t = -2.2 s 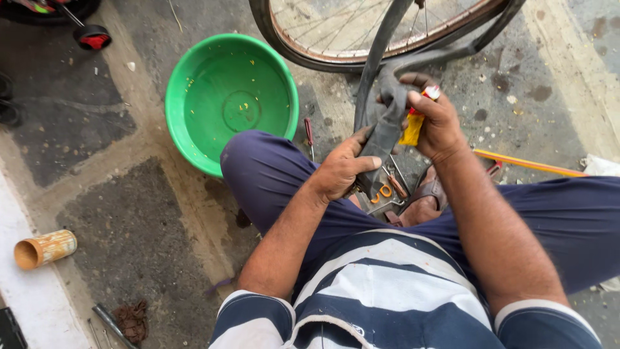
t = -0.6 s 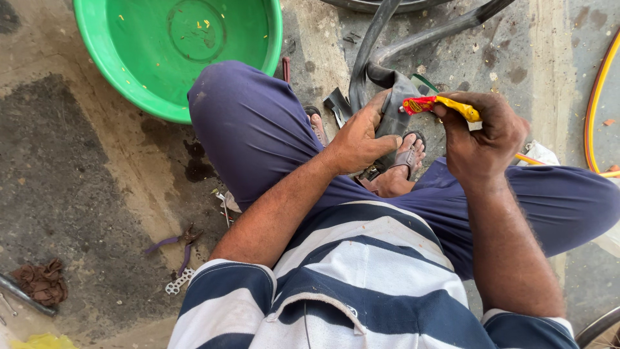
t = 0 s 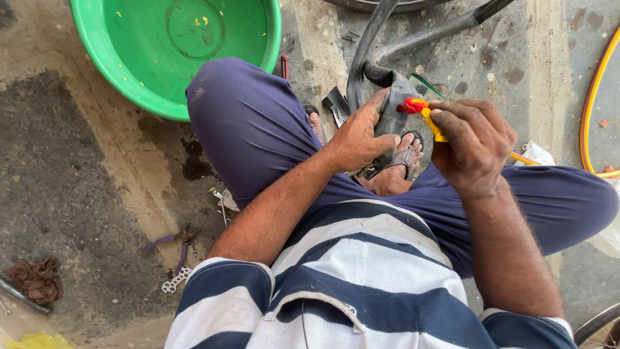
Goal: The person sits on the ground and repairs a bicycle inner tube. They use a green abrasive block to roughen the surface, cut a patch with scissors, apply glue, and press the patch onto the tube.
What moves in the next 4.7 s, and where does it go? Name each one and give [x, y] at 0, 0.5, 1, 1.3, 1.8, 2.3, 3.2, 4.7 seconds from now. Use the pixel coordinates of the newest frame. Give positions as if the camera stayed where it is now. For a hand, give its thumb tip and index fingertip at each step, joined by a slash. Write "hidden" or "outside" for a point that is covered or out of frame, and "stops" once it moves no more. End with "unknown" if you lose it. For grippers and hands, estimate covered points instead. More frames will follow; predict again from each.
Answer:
black rubber bicycle inner tube: [395, 87] [393, 81] [387, 64] [391, 63] [390, 64] [390, 66] [398, 69] [402, 83]
yellow and red glue tube: [426, 113] [443, 81] [430, 105] [430, 109] [431, 110] [425, 100] [437, 97] [437, 97]
left hand: [394, 140]/[401, 88] [393, 131]/[399, 82] [389, 111]/[393, 68] [391, 112]/[391, 70] [391, 112]/[389, 72] [389, 114]/[387, 74] [400, 120]/[398, 74] [401, 142]/[412, 89]
right hand: [439, 108]/[434, 111] [445, 85]/[456, 73] [430, 111]/[441, 106] [432, 114]/[445, 111] [428, 119]/[445, 113] [425, 114]/[430, 93] [450, 77]/[462, 50] [414, 132]/[408, 110]

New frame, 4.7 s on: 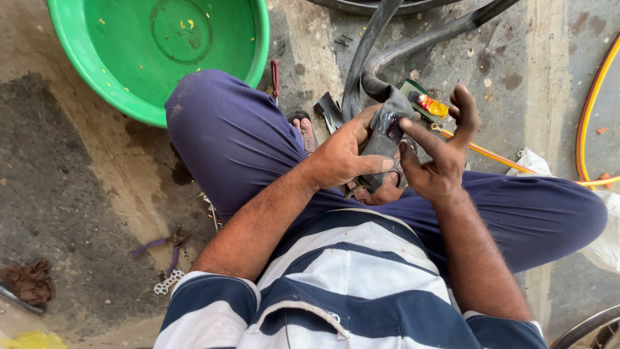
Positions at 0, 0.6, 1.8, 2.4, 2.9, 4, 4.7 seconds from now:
black rubber bicycle inner tube: [392, 102] [391, 102] [397, 112] stops
left hand: [391, 164]/[403, 107] [390, 164]/[397, 107] [393, 174]/[403, 113] [394, 175]/[395, 110] [391, 174]/[399, 112] [389, 177]/[406, 118] [386, 180]/[407, 120]
right hand: [405, 147]/[399, 127] [403, 147]/[392, 127] [406, 144]/[390, 129] [407, 145]/[386, 131] [400, 155]/[389, 140] [384, 168]/[381, 146] [390, 164]/[393, 150]

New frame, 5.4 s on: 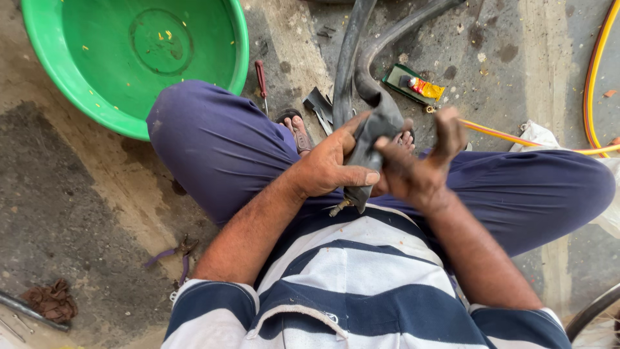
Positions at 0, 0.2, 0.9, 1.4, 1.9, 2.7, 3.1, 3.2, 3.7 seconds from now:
black rubber bicycle inner tube: [384, 109] [386, 106] [386, 107] [387, 110] [397, 85] [386, 93] [385, 94] [383, 94] [366, 105]
left hand: [374, 180]/[393, 111] [374, 180]/[390, 112] [375, 178]/[391, 112] [375, 184]/[385, 116] [372, 128]/[380, 120] [373, 129]/[378, 120] [371, 126]/[378, 120] [371, 126]/[378, 120] [362, 135]/[367, 126]
right hand: [377, 154]/[375, 142] [385, 148]/[372, 136] [376, 163]/[372, 148] [423, 106]/[410, 90] [398, 59]/[410, 28] [385, 69]/[402, 38] [385, 68]/[393, 44] [383, 67]/[389, 47] [444, 95]/[457, 98]

